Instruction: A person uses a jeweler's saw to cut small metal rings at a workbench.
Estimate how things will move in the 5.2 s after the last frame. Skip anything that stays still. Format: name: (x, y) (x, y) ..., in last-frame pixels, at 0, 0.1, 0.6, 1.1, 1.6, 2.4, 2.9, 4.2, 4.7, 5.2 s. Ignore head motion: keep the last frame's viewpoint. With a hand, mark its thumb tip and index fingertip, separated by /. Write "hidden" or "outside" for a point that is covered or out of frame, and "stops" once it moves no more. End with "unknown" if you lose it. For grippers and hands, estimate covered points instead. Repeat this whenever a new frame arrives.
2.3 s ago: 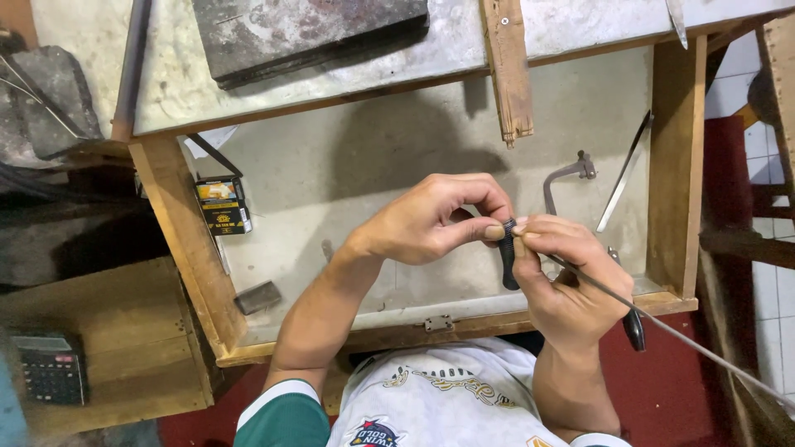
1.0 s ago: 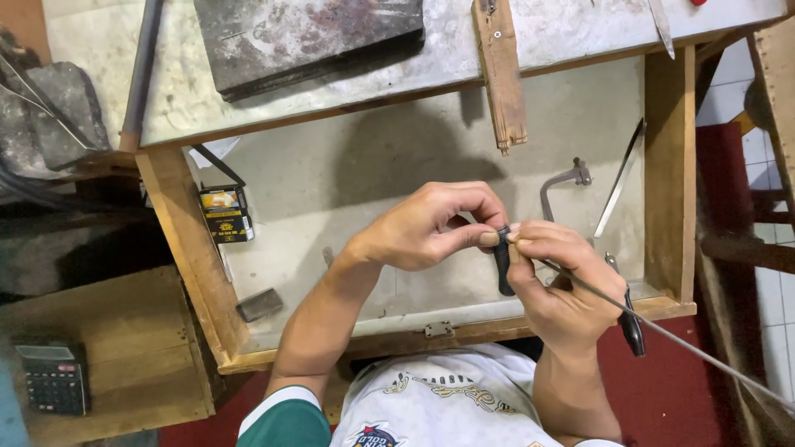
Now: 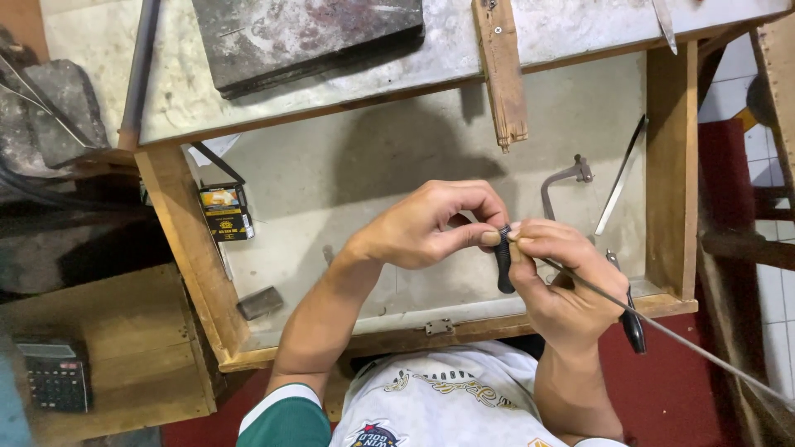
black ribbed curved tube: (503, 260) (503, 260) (503, 260) (512, 274) (512, 262) (487, 283) (485, 294) (504, 264) (518, 258) (532, 253)
long thin metal file: (658, 327) (658, 327) (657, 326) (617, 338) (569, 335) (525, 350) (524, 359) (561, 343) (575, 337) (592, 339)
left hand: (501, 233)/(495, 237) (501, 234)/(495, 238) (499, 234)/(495, 237) (500, 240)/(497, 243) (501, 244)/(502, 245) (465, 256)/(472, 254) (462, 263)/(467, 261) (486, 245)/(489, 241) (476, 215)/(474, 208) (463, 305)/(465, 297)
right hand: (505, 234)/(519, 245) (507, 235)/(521, 246) (506, 236)/(521, 247) (570, 248)/(557, 245) (505, 267)/(525, 245) (463, 282)/(503, 266) (457, 291)/(497, 276) (489, 267)/(516, 245) (503, 253)/(533, 241) (514, 246)/(539, 237)

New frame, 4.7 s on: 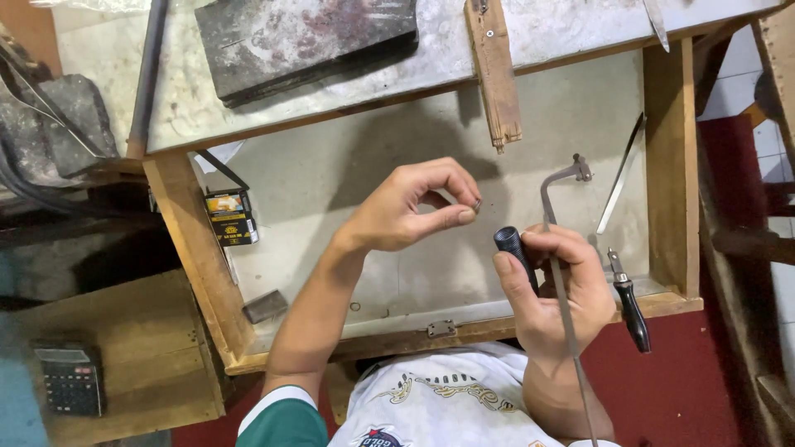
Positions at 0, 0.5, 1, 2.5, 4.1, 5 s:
black ribbed curved tube: (517, 257) (531, 251) (541, 250) (540, 234) (492, 214) (504, 188)
long thin metal file: (570, 333) (588, 334) (601, 335) (599, 318) outside outside
jeweler's saw with black handle: (589, 252) (589, 252) (589, 252) (589, 252) (589, 252) (624, 268)
small metal ring: (477, 205) hidden hidden (396, 74) stops
left hand: (475, 215)/(473, 208) (466, 306)/(469, 298) (498, 311)/(501, 298) (503, 216)/(527, 186) (464, 200)/(476, 179) (481, 198)/(481, 172)
right hand: (502, 252)/(531, 240) (513, 245)/(538, 236) (526, 243)/(550, 234) (524, 228)/(547, 217) unknown

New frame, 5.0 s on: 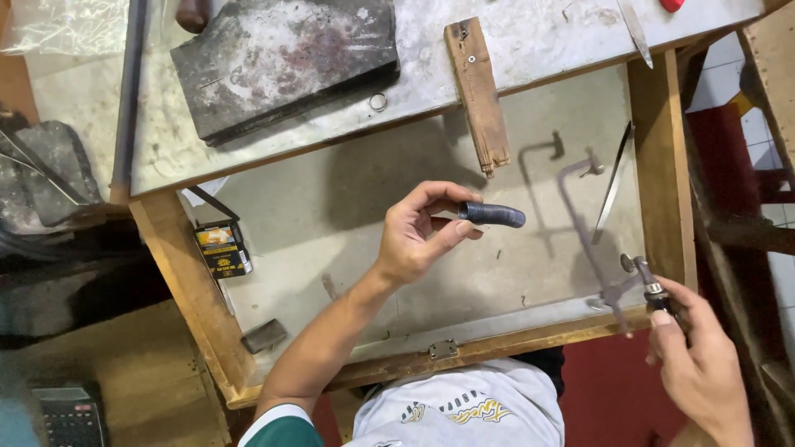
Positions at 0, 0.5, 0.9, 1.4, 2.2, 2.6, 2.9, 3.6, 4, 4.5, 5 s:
black ribbed curved tube: (492, 215) (484, 195) (482, 177) (477, 167) (476, 165) (476, 165) (476, 167) (471, 162) stops
jeweler's saw with black handle: (619, 281) (647, 185) (647, 169) (651, 201) (645, 202) (652, 199) (640, 197) (658, 175) (661, 152) (640, 142) (624, 130)
left hand: (469, 225)/(467, 199) (489, 214)/(471, 199) (490, 207)/(480, 195) (467, 178)/(466, 161) (481, 175)/(489, 189) stops
right hand: (662, 315)/(656, 282) (488, 220)/(507, 215) (496, 197)/(508, 196) (494, 184)/(504, 186) stops

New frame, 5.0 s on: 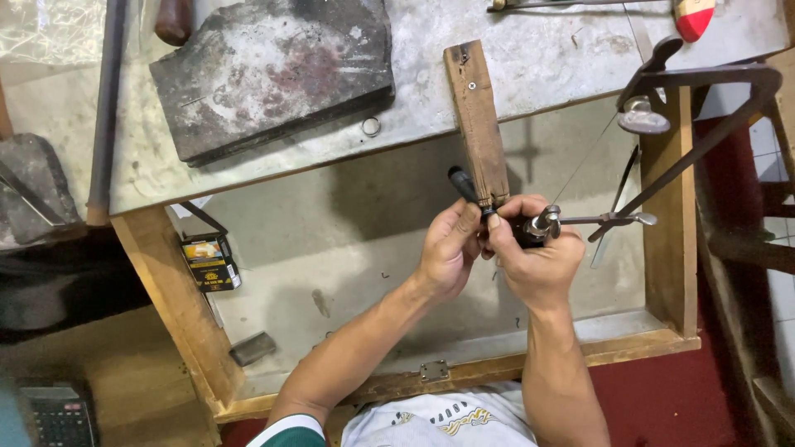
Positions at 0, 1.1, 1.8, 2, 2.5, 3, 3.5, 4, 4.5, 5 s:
black ribbed curved tube: (468, 190) (539, 308) (531, 302) stops
jeweler's saw with black handle: (634, 180) (526, 197) (521, 202) (522, 200) (527, 199) (528, 201) (541, 201) (515, 203) (547, 194) (519, 206)
left hand: (476, 205)/(489, 218) (530, 336)/(522, 319) (522, 330)/(518, 303) stops
right hand: (495, 214)/(503, 217) (543, 206)/(554, 199) (544, 201)/(551, 185) (544, 201)/(552, 185) (549, 201)/(561, 187) (547, 200)/(568, 194) (560, 197)/(579, 190) (545, 199)/(559, 192) (555, 198)/(573, 188) (542, 194)/(551, 184)

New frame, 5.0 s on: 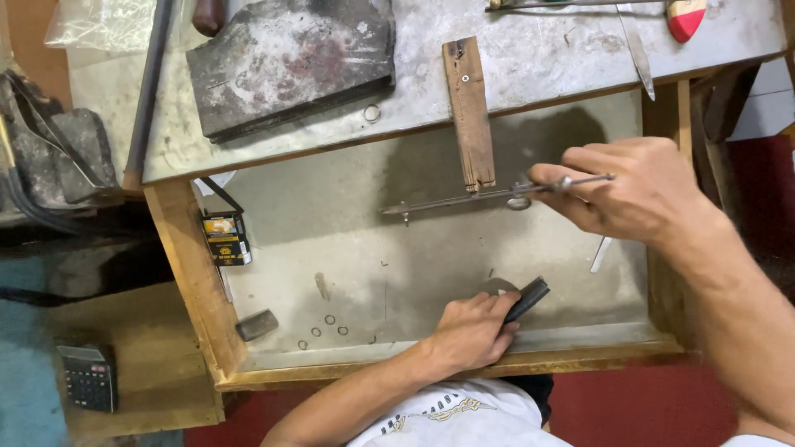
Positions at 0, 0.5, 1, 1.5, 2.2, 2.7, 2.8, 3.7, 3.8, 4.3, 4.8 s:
jeweler's saw with black handle: (512, 194) (499, 192) (533, 197) (528, 230) (509, 224) (530, 220) (517, 219) (509, 222) (556, 221) (538, 219) (517, 220)
right hand: (534, 183)/(544, 173) (522, 190)/(532, 179) (568, 182)/(551, 171) (559, 189)/(525, 194) (562, 180)/(512, 181) (574, 181)/(531, 177) (575, 174)/(517, 175) (555, 176)/(512, 177) (575, 181)/(543, 178) (569, 178)/(535, 176) (551, 179)/(515, 176)

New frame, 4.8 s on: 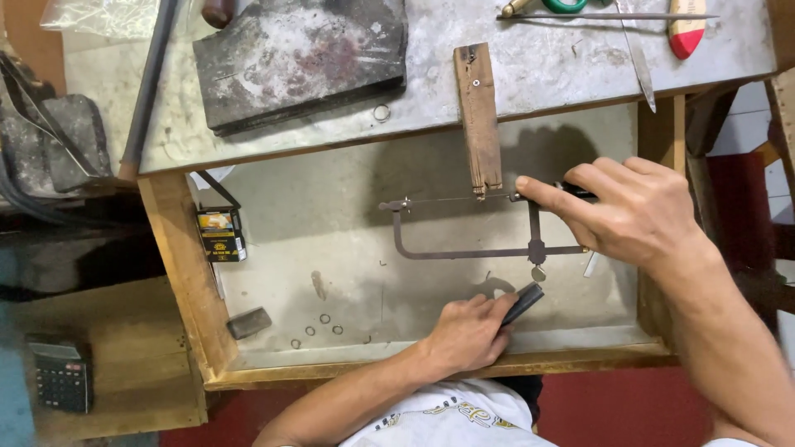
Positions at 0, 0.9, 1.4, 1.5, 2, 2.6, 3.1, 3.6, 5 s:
black ribbed curved tube: (522, 303) (524, 307) (495, 273) (489, 257) (477, 191) (477, 187) (475, 190) (479, 190) (481, 202)
jeweler's saw with black handle: (522, 223) (462, 228) (692, 214) (646, 228) (580, 195) (611, 181) (549, 205) (596, 173) (571, 181)
left hand: (506, 331)/(512, 295) (511, 334)/(516, 302) (497, 280)/(510, 277) (486, 251)/(503, 246) (483, 221)/(499, 196) (482, 206)/(483, 170) (476, 210)/(481, 171) (481, 215)/(485, 166) (474, 210)/(482, 181)
right hand: (555, 185)/(521, 181) (484, 185)/(491, 183) (559, 253)/(558, 244) (532, 262)/(536, 252) (495, 221)/(502, 217) (495, 206)/(504, 207) (492, 209)/(502, 210) (492, 206)/(503, 206) (497, 205)/(507, 205)

